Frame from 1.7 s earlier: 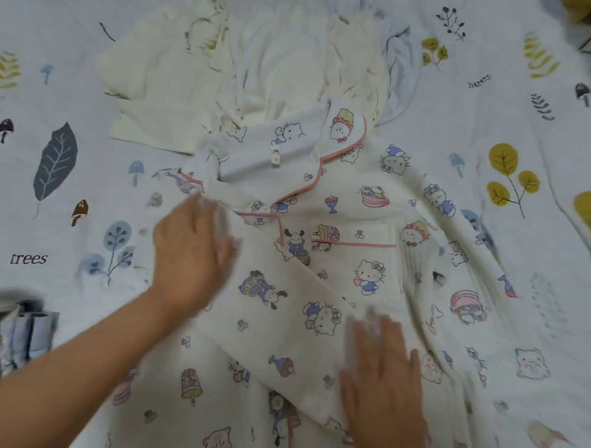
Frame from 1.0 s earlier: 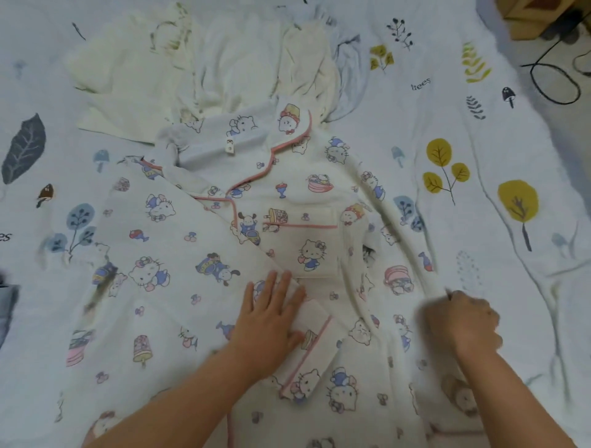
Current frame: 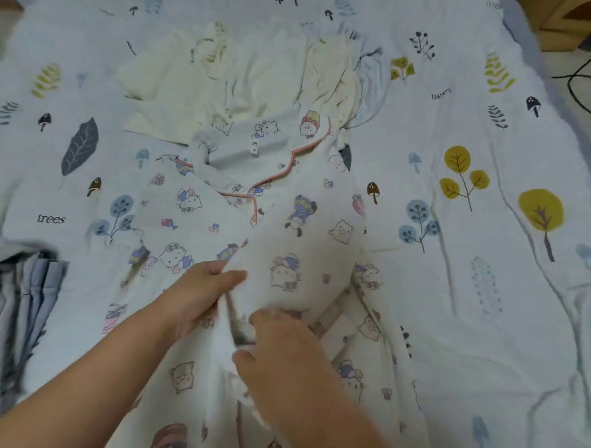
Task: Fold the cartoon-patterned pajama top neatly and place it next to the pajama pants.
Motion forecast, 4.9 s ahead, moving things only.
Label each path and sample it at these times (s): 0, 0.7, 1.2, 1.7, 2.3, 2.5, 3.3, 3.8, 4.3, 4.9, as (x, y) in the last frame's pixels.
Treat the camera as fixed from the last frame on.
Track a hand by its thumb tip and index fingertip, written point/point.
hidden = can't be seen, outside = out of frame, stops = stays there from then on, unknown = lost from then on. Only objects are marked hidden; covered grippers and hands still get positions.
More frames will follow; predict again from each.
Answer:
cartoon-patterned pajama top: (263, 296) (246, 302) (249, 294) (257, 283) (268, 269) (265, 251) (255, 267) (258, 273) (252, 266) (238, 224)
left hand: (249, 275)/(253, 286) (173, 339)/(169, 335) (161, 306)/(168, 291) (149, 241)/(131, 240) (177, 193)/(160, 185) (162, 167)/(152, 164) (214, 345)/(218, 307) (183, 434)/(230, 348) (205, 423)/(235, 386) (202, 260)/(202, 250)
right hand: (238, 333)/(242, 318) (286, 290)/(276, 289) (371, 247)/(372, 244) (348, 197)/(358, 202) (334, 181)/(348, 174) (344, 158)/(349, 157) (315, 328)/(320, 299) (357, 396)/(324, 348) (320, 339)/(310, 337) (304, 204)/(296, 216)

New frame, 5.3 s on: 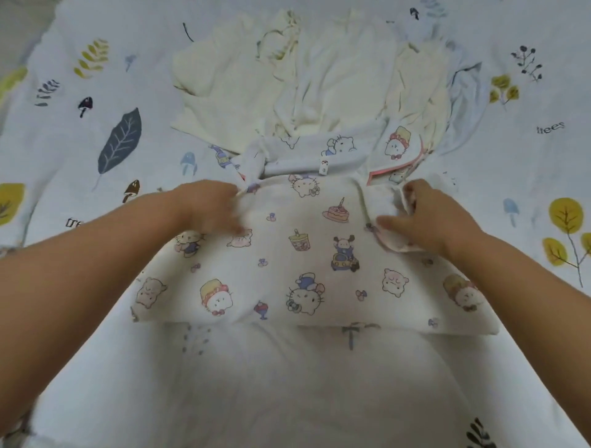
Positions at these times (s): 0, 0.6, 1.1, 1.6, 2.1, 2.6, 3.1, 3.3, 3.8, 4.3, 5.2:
cartoon-patterned pajama top: (314, 245) (320, 227) (315, 261) (309, 310) (311, 294) (312, 294) (310, 291) (308, 290) (311, 289) (311, 298) (236, 307)
left hand: (246, 223)/(233, 209) (211, 190)/(162, 183) (164, 249)/(167, 244) (182, 248)/(151, 240) (198, 200)/(177, 182) (246, 223)/(238, 212) (246, 196)/(223, 178) (281, 247)/(275, 209) (289, 318)/(274, 276) (279, 341)/(264, 322) (152, 233)/(207, 236)
right hand: (379, 220)/(402, 199) (461, 159)/(477, 168) (458, 276)/(454, 282) (428, 262)/(470, 235) (403, 214)/(437, 175) (376, 229)/(376, 214) (386, 199)/(399, 171) (328, 249)/(346, 212) (326, 293)/(346, 260) (417, 336)/(442, 300) (221, 377)/(226, 337)

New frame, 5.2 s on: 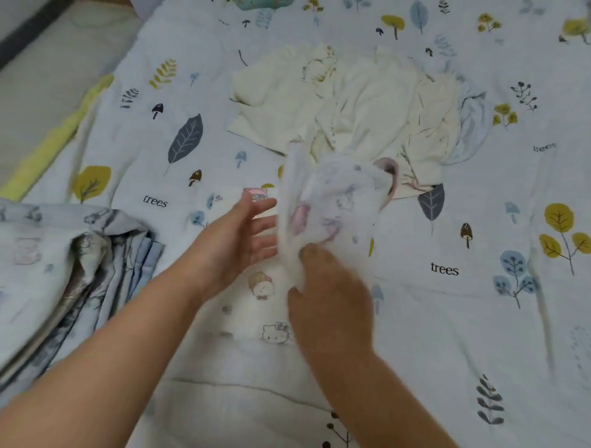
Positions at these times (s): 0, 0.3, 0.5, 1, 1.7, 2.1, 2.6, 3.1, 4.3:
cartoon-patterned pajama top: (305, 249) (287, 267) (284, 264) (263, 256) (256, 266) (170, 267) outside outside outside
left hand: (249, 190)/(282, 199) (251, 238)/(257, 254) (271, 249)/(268, 223) (208, 232)/(207, 219) (233, 273)/(232, 245) (128, 268)/(124, 217) outside outside outside
right hand: (291, 301)/(299, 268) (250, 378)/(252, 313) (234, 367)/(237, 297) (306, 254)/(332, 236) (293, 278)/(306, 253) (240, 279)/(261, 230) outside outside outside

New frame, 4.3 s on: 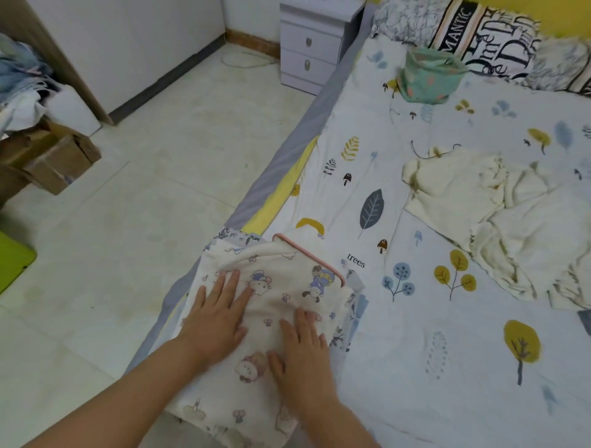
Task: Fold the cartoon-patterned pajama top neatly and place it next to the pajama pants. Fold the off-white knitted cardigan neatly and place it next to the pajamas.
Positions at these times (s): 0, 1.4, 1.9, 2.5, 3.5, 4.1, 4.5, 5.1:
cartoon-patterned pajama top: (263, 328) hidden hidden hidden hidden hidden (281, 280) (281, 280)
off-white knitted cardigan: (536, 236) (536, 236) (528, 234) outside hidden hidden hidden hidden
left hand: (248, 314)/(251, 275) (519, 277)/(509, 260) (508, 266)/(532, 251) outside unknown
right hand: (268, 346)/(282, 319) (576, 300)/(568, 280) (530, 293)/(520, 278) outside unknown

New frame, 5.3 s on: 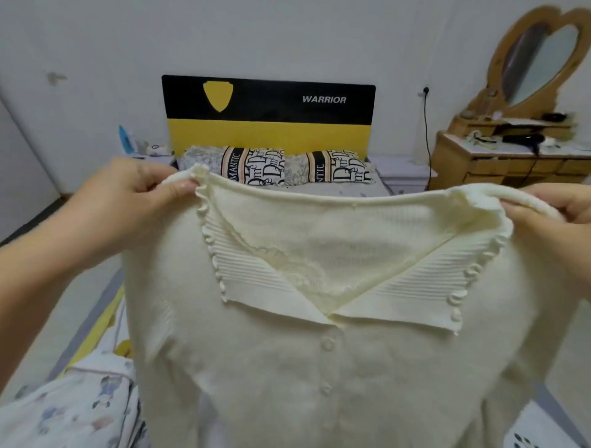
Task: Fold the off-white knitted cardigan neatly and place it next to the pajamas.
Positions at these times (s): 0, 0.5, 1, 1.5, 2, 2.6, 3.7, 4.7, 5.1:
off-white knitted cardigan: (328, 365) (308, 388) (307, 361) (305, 364) (304, 365) (301, 377) (304, 373) (307, 373) (309, 380)
left hand: (203, 176)/(206, 190) (266, 307)/(251, 316) (268, 293)/(263, 299) (245, 314)/(242, 318) (271, 332)/(268, 317) (218, 365)/(209, 349) (251, 338)/(250, 342) (297, 365)/(294, 367) (308, 370)/(306, 354)
right hand: (498, 198)/(493, 217) (365, 322)/(367, 327) (346, 300)/(346, 303) (354, 325)/(357, 329) (321, 335)/(327, 318) (291, 408)/(289, 386) (311, 376)/(332, 374) (348, 413)/(336, 402) (339, 440)/(342, 409)

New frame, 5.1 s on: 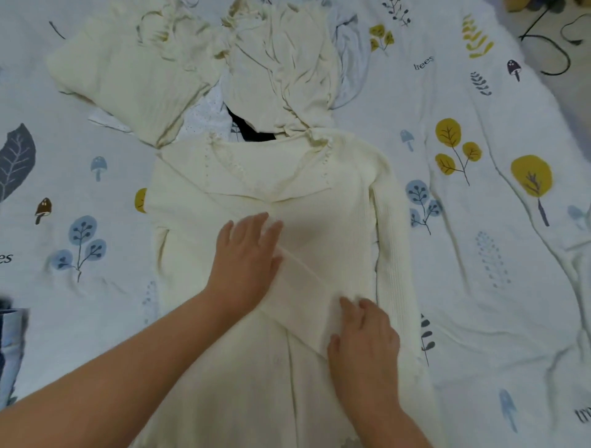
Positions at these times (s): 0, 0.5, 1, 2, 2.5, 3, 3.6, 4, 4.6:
off-white knitted cardigan: (277, 286) (278, 293) (290, 312) (263, 297) (272, 294) (277, 290) (270, 292) (273, 290) (260, 244)
left hand: (276, 258)/(273, 230) (305, 337)/(299, 314) (368, 277)/(378, 302) (203, 327)/(189, 332) (196, 330)/(197, 319) (194, 330)/(201, 299) (199, 371)/(208, 328) outside/(213, 373) (177, 268)/(175, 259)
right hand: (338, 355)/(342, 310) (401, 329)/(414, 323) (406, 316)/(428, 311) (277, 312)/(275, 314) (354, 192)/(366, 183) (377, 179)/(400, 168) (339, 330)/(336, 293) (399, 423)/(352, 366) (368, 252)/(369, 243)

